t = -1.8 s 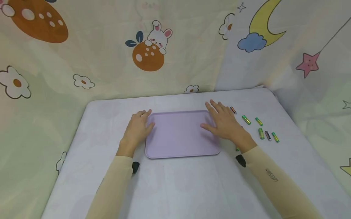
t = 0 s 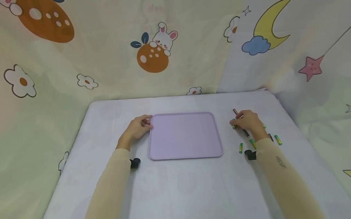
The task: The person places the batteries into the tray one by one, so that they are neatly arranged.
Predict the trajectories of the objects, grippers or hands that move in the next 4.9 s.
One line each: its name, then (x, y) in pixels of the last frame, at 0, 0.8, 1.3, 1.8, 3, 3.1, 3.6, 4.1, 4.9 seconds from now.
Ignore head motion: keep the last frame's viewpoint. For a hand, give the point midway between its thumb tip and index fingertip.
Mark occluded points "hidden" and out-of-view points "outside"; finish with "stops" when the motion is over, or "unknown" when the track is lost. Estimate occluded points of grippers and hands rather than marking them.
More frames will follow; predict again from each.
green and yellow AA battery: (234, 125) (210, 121) (183, 132) (166, 141) (151, 147) stops
right hand: (236, 121) (212, 118) (184, 130) (166, 139) (165, 145) (170, 143) (209, 128) (237, 123) (257, 114)

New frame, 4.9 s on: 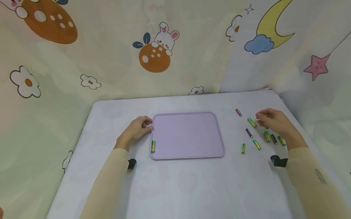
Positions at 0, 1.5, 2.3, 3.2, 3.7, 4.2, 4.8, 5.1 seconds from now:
green and yellow AA battery: (252, 122) (229, 121) (184, 137) (159, 145) stops
right hand: (260, 114) (230, 120) (185, 136) (159, 143) (161, 140) (177, 138) (202, 133) (214, 130)

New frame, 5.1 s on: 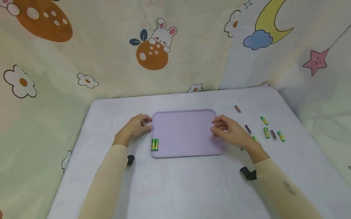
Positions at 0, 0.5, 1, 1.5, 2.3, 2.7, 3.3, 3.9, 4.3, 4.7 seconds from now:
green and yellow AA battery: (267, 133) (267, 133) (267, 133) (267, 133) (267, 133) (264, 132) (253, 130) (222, 124) (195, 129) (179, 136)
right hand: (214, 128) (237, 127) (267, 128) (275, 128) (274, 128) (269, 131) (257, 127) (224, 122) (196, 127) (180, 135)

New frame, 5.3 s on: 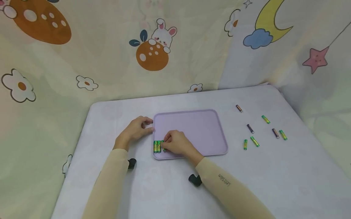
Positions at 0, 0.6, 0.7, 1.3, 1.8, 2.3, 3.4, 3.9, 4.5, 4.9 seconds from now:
slim green and yellow battery: (245, 144) (245, 144) (245, 144) (245, 144) (245, 144) (245, 144) (245, 144) (244, 144) (235, 140) (216, 132)
right hand: (164, 145) (168, 141) (170, 140) (184, 138) (202, 133) (221, 133) (249, 140) (246, 142) (236, 139) (217, 131)

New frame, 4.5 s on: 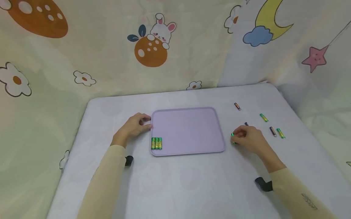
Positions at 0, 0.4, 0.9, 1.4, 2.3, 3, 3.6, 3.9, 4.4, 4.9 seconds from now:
slim green and yellow battery: (233, 138) (214, 130) (186, 127) (168, 134) (162, 143) stops
right hand: (234, 137) (216, 128) (186, 125) (168, 133) (164, 140) (177, 139) (196, 134) (209, 133) (222, 131) (244, 129)

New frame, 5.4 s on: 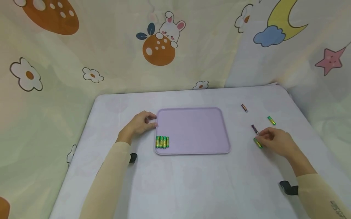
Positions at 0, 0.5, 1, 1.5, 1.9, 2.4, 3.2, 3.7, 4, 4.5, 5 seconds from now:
slim green and yellow battery: (258, 143) (254, 140) (235, 134) (211, 128) (191, 129) (176, 139) (170, 142) stops
right hand: (260, 137) (255, 138) (236, 131) (211, 126) (191, 126) (176, 137) (174, 138) (190, 134) (203, 132) (222, 127) (242, 122)

